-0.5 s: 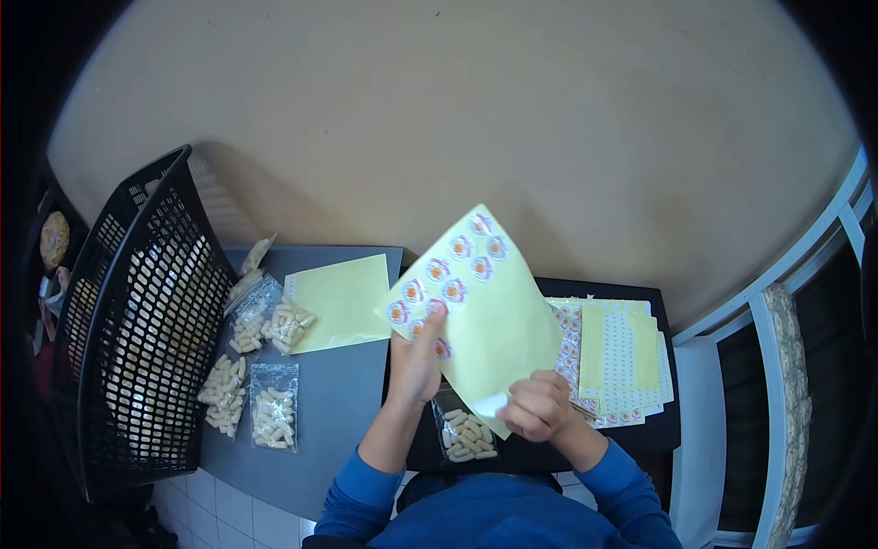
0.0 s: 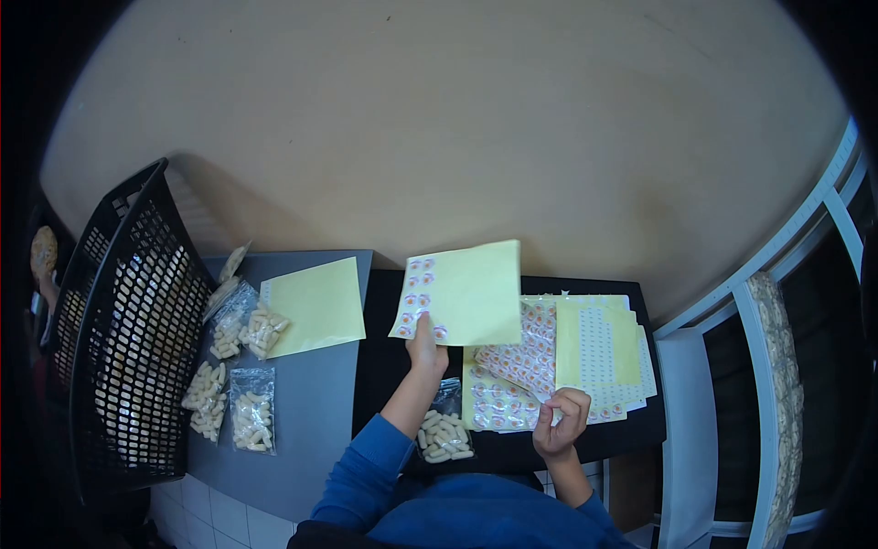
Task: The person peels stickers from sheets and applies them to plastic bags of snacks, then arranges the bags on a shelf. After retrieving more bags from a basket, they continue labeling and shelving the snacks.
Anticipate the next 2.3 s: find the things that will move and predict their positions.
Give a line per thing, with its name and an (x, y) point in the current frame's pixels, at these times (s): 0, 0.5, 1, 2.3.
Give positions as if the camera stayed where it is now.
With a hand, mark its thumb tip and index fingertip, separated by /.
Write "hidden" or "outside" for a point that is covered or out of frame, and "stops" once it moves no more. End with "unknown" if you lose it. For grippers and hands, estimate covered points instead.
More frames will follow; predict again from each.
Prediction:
yellow sheet with a few round stickers: (461, 294) (443, 312) (417, 320) (417, 320)
round orange and white sticker: (545, 397) (511, 423) hidden (474, 367)
clear bag of snacks: (443, 424) (443, 424) (443, 424) (452, 366)
left hand: (426, 313)/(421, 307) (403, 324)/(391, 321) (400, 379)/(366, 378) (445, 337)/(455, 319)
right hand: (542, 402)/(550, 402) (502, 417)/(512, 410) (454, 434)/(478, 389) (484, 349)/(486, 344)

